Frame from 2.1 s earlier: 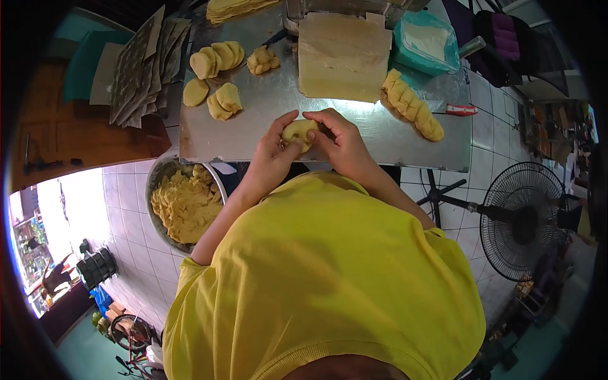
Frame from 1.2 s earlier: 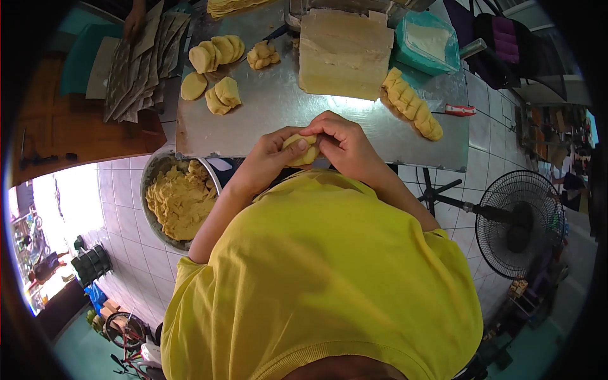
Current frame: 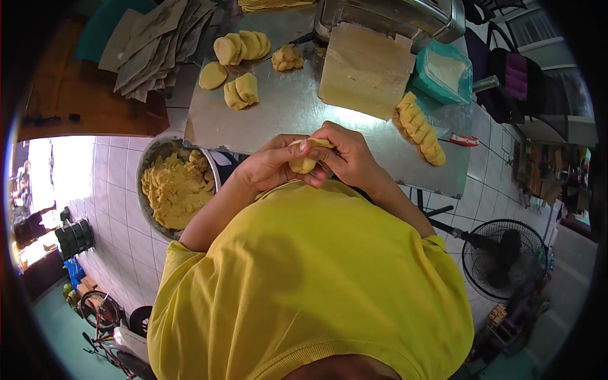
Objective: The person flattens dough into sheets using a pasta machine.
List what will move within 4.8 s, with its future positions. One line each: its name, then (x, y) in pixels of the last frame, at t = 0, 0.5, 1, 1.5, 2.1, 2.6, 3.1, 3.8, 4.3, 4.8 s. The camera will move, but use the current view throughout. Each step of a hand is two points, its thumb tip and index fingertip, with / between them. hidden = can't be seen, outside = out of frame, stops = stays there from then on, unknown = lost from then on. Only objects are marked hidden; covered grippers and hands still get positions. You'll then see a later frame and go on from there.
yellow dough piece: (304, 158) (294, 161) (242, 160) (219, 136) (271, 119) (280, 123) (278, 129) (271, 129) (266, 136) (254, 139)
left hand: (305, 138)/(326, 152) (304, 144)/(317, 152) (241, 150)/(257, 152) (221, 134)/(221, 113) (271, 128)/(267, 115) (282, 127)/(279, 124) (283, 139)/(278, 131) (264, 129)/(259, 114) (262, 132)/(260, 127) (230, 111)/(247, 127)
right hand: (308, 158)/(309, 144) (301, 159)/(299, 142) (279, 92)/(284, 92) (272, 80)/(262, 62) (275, 114)/(269, 111) (286, 120)/(285, 117) (274, 124)/(280, 123) (266, 122)/(269, 120) (268, 131)/(269, 117) (250, 143)/(254, 132)

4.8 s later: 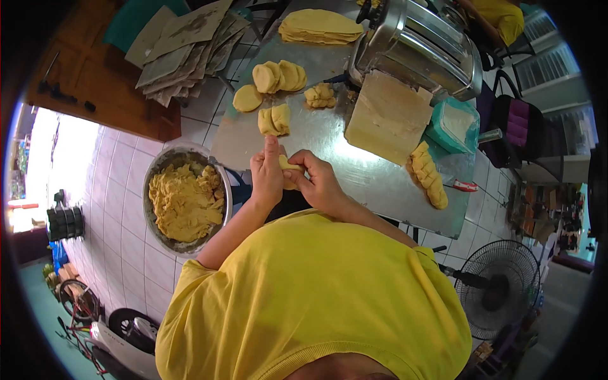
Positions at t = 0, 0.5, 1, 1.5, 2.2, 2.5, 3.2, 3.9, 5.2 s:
yellow dough piece: (289, 170) (289, 166) (337, 147) (466, 36) (468, 27) (470, 27) (436, 115) (473, 43) (436, 38)
left hand: (270, 139)/(282, 157) (266, 125)/(276, 151) (322, 106)/(325, 125) (371, 53)/(356, 35) (361, 62)/(365, 48) (373, 57)/(376, 50) (359, 106)/(351, 74) (473, 44)/(486, 12) (426, 37)/(440, 32)
right hand: (285, 173)/(290, 164) (285, 166)/(292, 156) (331, 153)/(337, 147) (465, 36)/(464, 29) (470, 27)/(468, 26) (473, 28)/(468, 23) (438, 123)/(434, 117) (483, 51)/(479, 42) (442, 51)/(436, 45)

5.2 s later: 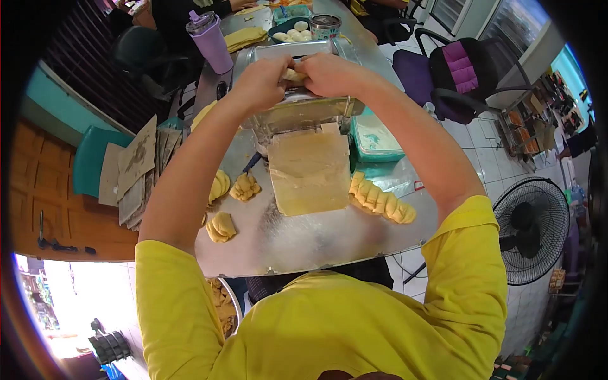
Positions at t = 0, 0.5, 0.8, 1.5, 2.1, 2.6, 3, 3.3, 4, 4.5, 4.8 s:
yellow dough piece: (294, 74) (293, 75) (292, 77) (279, 83) (306, 130) (303, 136) (303, 141) (304, 147) (305, 153) (305, 167) (306, 180)
left hand: (282, 82)/(293, 65) (285, 84)/(287, 75) (280, 82)/(286, 74) (291, 134)/(276, 128) (293, 124)/(286, 116) (296, 141)/(292, 134) (292, 153)/(293, 144) (292, 163)/(295, 154) (296, 190)/(290, 179) (301, 208)/(285, 186) (305, 222)/(295, 198)
right hand: (308, 82)/(301, 78) (303, 79)/(297, 75) (303, 78)/(306, 74) (284, 81)/(290, 78) (282, 80)/(286, 81) (279, 81)/(292, 82) (295, 97)/(295, 92) (322, 153)/(318, 146) (318, 182)/(321, 171) (322, 196)/(326, 174) (321, 213)/(320, 202)

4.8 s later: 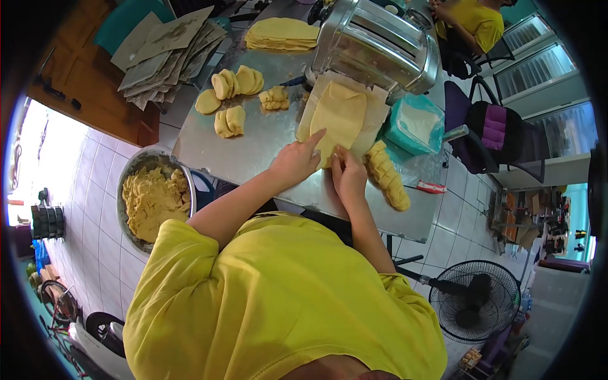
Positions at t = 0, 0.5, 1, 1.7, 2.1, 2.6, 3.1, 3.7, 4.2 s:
yellow dough piece: (208, 102) (208, 102) (207, 102) (408, 128) (400, 117) (415, 34) (387, 33) stops
left hand: (318, 156)/(321, 130) (200, 111)/(192, 105) (207, 104)/(196, 100) (295, 140)/(293, 105) (318, 137)/(321, 109) (399, 34)/(409, 8) (378, 34)/(391, 23) (377, 33)/(384, 27) (377, 35)/(374, 28)
right hand: (336, 157)/(340, 147) (336, 159)/(339, 153) (337, 159)/(340, 152) (415, 126)/(417, 124) (407, 122)/(404, 121) (429, 37)/(427, 28) (391, 41)/(384, 28) (393, 43)/(389, 37) (392, 41)/(394, 42)

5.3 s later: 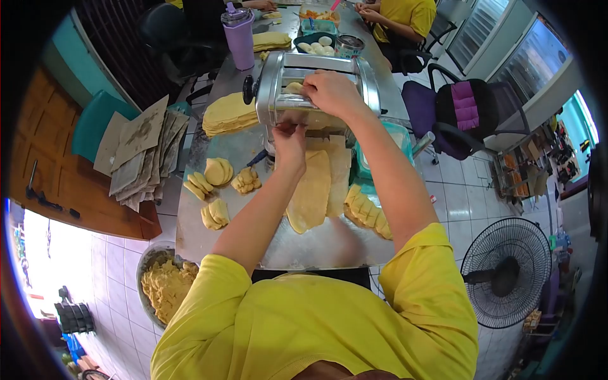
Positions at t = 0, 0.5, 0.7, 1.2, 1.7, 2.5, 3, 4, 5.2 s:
yellow dough piece: (296, 89) (298, 90) (295, 91) (307, 134) (306, 152) (306, 178) (304, 193) stops
left hand: (302, 126)/(290, 121) (300, 123)/(291, 123) (305, 126)/(291, 125) (311, 148)/(308, 143) (303, 167)/(298, 158) (305, 200)/(295, 185) (295, 222)/(277, 199) (222, 162)/(212, 151) (300, 185)/(300, 170)
right hand: (305, 89)/(309, 87) (309, 87)/(309, 84) (305, 90)/(309, 89) (303, 89)/(307, 91) (301, 76)/(311, 82) unknown

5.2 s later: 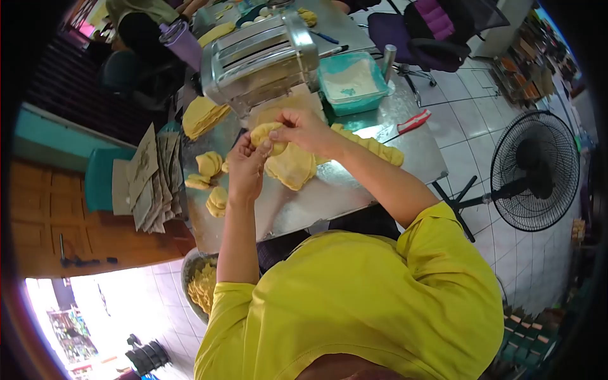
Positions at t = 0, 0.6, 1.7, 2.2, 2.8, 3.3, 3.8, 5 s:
yellow dough piece: (268, 138) (347, 73) (249, 49) (247, 52) (243, 52) (241, 50) (234, 61) (265, 98)
left hand: (263, 142)/(260, 129) (282, 148)/(270, 131) (242, 60)/(241, 43) (241, 58)/(241, 31) (236, 58)/(234, 42) (234, 58)/(239, 49) (263, 96)/(254, 94) (262, 100)/(262, 97)
right hand: (271, 136)/(270, 131) (344, 67)/(348, 68) (254, 51)/(249, 47) (261, 54)/(261, 51) (252, 53)/(252, 49) (245, 52)/(251, 48) (242, 56)/(246, 55) (246, 54)/(242, 59)

